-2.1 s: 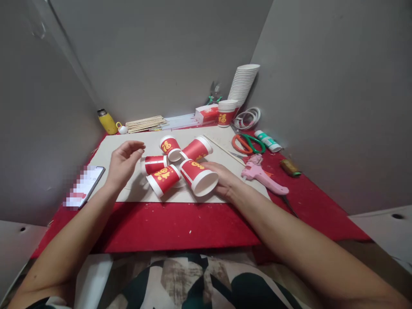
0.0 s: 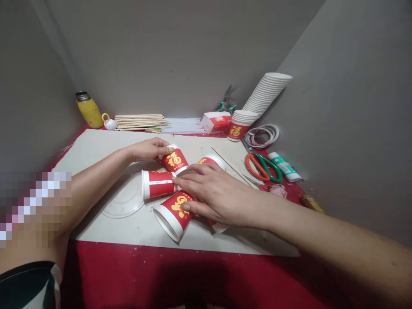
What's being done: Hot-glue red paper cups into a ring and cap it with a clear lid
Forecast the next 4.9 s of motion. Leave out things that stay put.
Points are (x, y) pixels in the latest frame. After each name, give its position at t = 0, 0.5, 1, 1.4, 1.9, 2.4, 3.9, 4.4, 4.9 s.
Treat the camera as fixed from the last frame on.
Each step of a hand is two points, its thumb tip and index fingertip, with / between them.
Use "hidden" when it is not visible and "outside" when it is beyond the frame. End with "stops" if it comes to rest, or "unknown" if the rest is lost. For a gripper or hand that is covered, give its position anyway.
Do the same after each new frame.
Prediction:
clear plastic lid: (124, 197) (124, 197) (121, 194) (119, 195) (120, 195) (112, 179) (113, 159) stops
pink hot glue gun: (278, 191) (278, 191) (278, 191) (278, 191) (278, 191) (278, 191) (278, 191) (278, 191) (280, 208)
left hand: (181, 153)/(172, 161) (168, 145)/(166, 146) (121, 184)/(117, 172) (118, 182)/(107, 179) (105, 179)/(107, 178) (84, 167)/(93, 162) (118, 176)/(119, 169) stops
right hand: (182, 205)/(172, 184) (188, 208)/(174, 182) outside/(196, 307) outside outside/(182, 302) outside/(185, 297) (262, 177)/(260, 178) (297, 210)/(297, 206) (287, 220)/(293, 213)

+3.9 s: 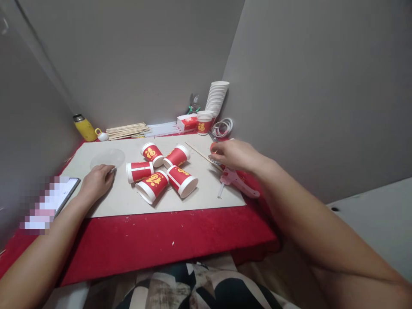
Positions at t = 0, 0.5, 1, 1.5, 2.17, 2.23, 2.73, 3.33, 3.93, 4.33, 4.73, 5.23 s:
pink hot glue gun: (234, 179) (234, 179) (233, 178) (285, 156) (266, 166) (260, 157) (213, 136) (204, 151) (200, 159) stops
left hand: (114, 173)/(114, 169) (115, 172)/(114, 168) (114, 174)/(115, 170) (116, 173)/(116, 171) (113, 169)/(114, 167) (114, 168)/(115, 168) (127, 170)/(127, 175) (133, 148)/(132, 149) (152, 146)/(149, 152) (155, 148)/(150, 156) (155, 147)/(151, 154) (150, 141)/(147, 153)
right hand: (212, 155)/(214, 157) (235, 173)/(240, 172) (235, 183)/(241, 179) (277, 164)/(275, 163) (246, 167)/(243, 173) (239, 159)/(240, 165) (196, 140)/(199, 142) (200, 157)/(207, 156) (188, 149)/(187, 143) (158, 165)/(171, 162) (159, 165)/(172, 165) (156, 167)/(169, 164)

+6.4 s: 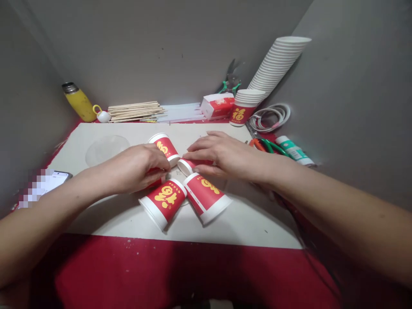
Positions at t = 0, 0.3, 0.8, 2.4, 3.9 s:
ring of red paper cups: (177, 173) (177, 173) (175, 178) (167, 160) (189, 188)
left hand: (166, 174)/(166, 181) (164, 176)/(169, 179) (119, 150)/(123, 141) (110, 188)/(119, 181) (133, 223)/(150, 211)
right hand: (192, 168)/(181, 161) (190, 168)/(180, 160) (222, 174)/(209, 170) (189, 182)/(187, 181) (218, 163)/(207, 162)

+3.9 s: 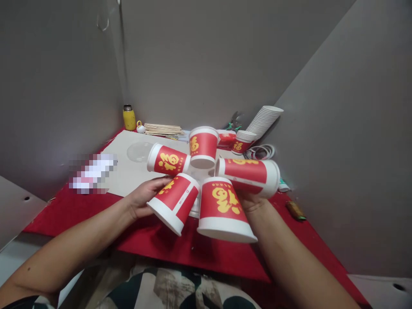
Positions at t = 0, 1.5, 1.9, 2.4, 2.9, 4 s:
ring of red paper cups: (203, 176) (156, 129) (173, 149) (198, 166) (199, 169) (198, 169)
left hand: (174, 180)/(182, 177) (148, 147)/(153, 139) (162, 164)/(167, 160) (182, 172)/(183, 170) (183, 176)/(185, 175) (180, 179)/(184, 174)
right hand: (223, 166)/(215, 166) (277, 149)/(271, 164) (276, 153)/(280, 147) (208, 192)/(203, 172) (194, 199)/(189, 180) (210, 188)/(206, 170)

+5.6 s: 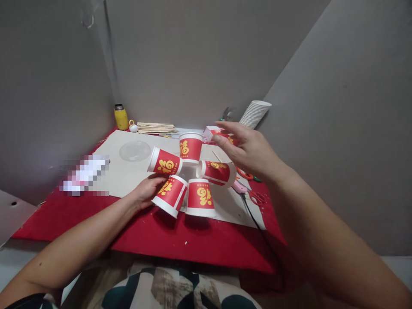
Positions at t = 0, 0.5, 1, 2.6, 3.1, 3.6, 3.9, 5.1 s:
ring of red paper cups: (191, 172) (189, 176) (190, 178) (160, 152) (163, 152) (172, 157) (170, 157) (163, 154)
right hand: (213, 139)/(209, 127) (203, 146)/(196, 141) (203, 149)/(195, 144) (221, 140)/(213, 142) (205, 179)/(207, 159) (201, 186)/(188, 165) (197, 187)/(188, 161) unknown

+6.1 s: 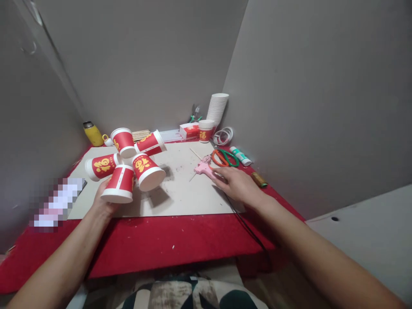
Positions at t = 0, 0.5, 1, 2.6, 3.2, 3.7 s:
ring of red paper cups: (138, 163) (140, 165) (167, 164) (162, 154) (142, 148) (147, 154)
right hand: (213, 178)/(210, 175) (173, 173)/(169, 176) unknown

